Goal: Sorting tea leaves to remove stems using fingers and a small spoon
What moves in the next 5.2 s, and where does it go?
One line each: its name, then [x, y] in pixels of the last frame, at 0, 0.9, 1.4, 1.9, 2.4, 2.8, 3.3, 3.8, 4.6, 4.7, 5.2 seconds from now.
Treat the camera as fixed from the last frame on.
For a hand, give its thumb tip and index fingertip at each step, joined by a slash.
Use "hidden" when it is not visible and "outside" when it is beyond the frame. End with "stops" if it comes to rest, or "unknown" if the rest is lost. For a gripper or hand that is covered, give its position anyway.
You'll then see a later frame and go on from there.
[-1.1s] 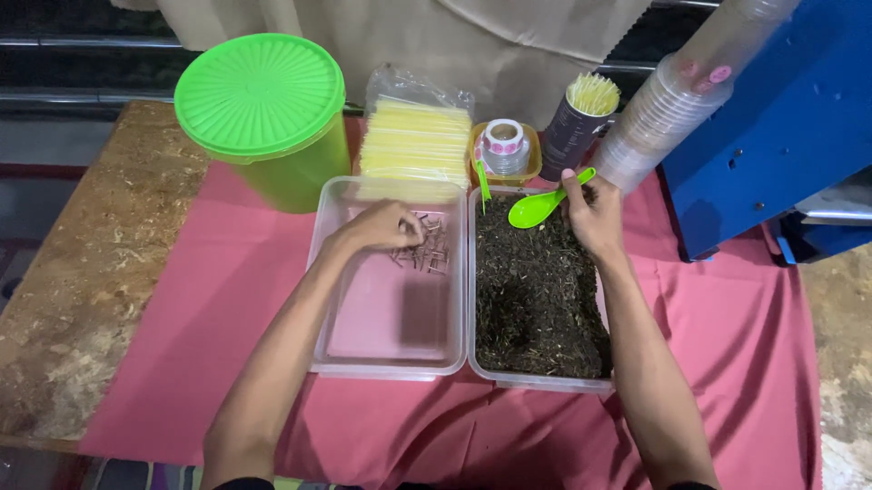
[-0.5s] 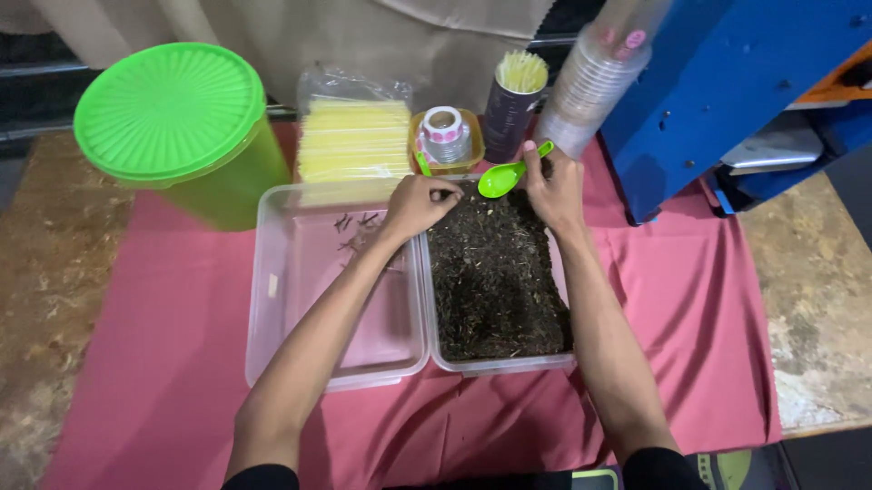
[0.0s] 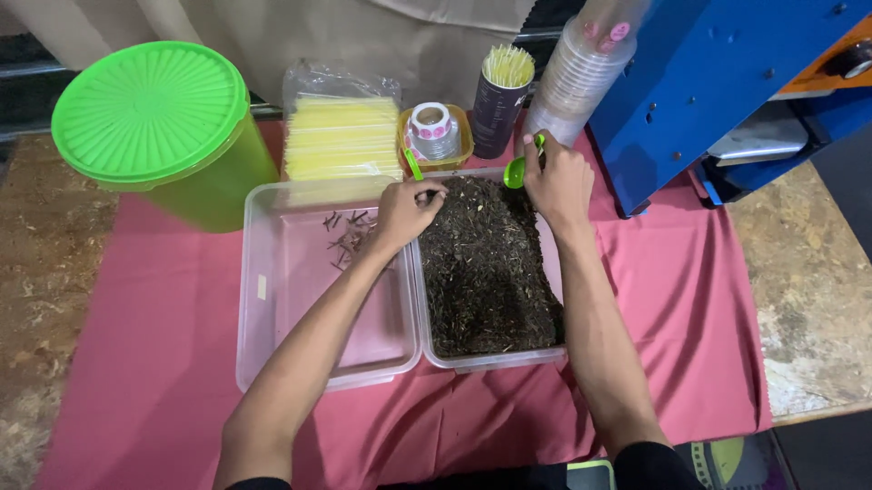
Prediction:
small green plastic spoon: [520, 166] [500, 174] [490, 172] [513, 173] [526, 156] [510, 177] [505, 185] [486, 173] [469, 161] [467, 165] [478, 160]
left hand: [445, 199]/[450, 193] [443, 202]/[448, 196] [442, 202]/[448, 195] [444, 205]/[448, 199] [443, 203]/[448, 195] [443, 204]/[448, 196] [441, 202]/[447, 196] [432, 187]/[439, 170] [422, 176]/[436, 172] [424, 177]/[438, 174] [429, 187]/[439, 174]
right hand: [529, 140]/[534, 150] [500, 152]/[508, 166] [505, 147]/[501, 162] [517, 140]/[524, 159] [519, 153]/[525, 162] [506, 181]/[509, 185] [496, 158]/[503, 181] [489, 155]/[492, 171] [479, 163]/[466, 148] [475, 168]/[461, 156] [499, 152]/[480, 150]

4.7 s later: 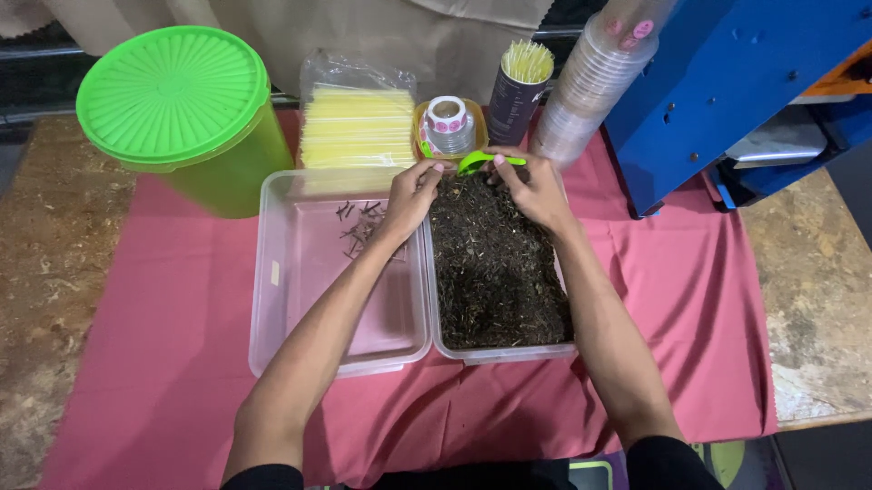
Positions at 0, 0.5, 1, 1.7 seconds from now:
small green plastic spoon: [485, 159] [495, 155] [486, 172] [497, 184]
right hand: [493, 162]/[479, 150] [517, 147]/[498, 145] [504, 155]/[491, 166] [499, 178]/[504, 203]

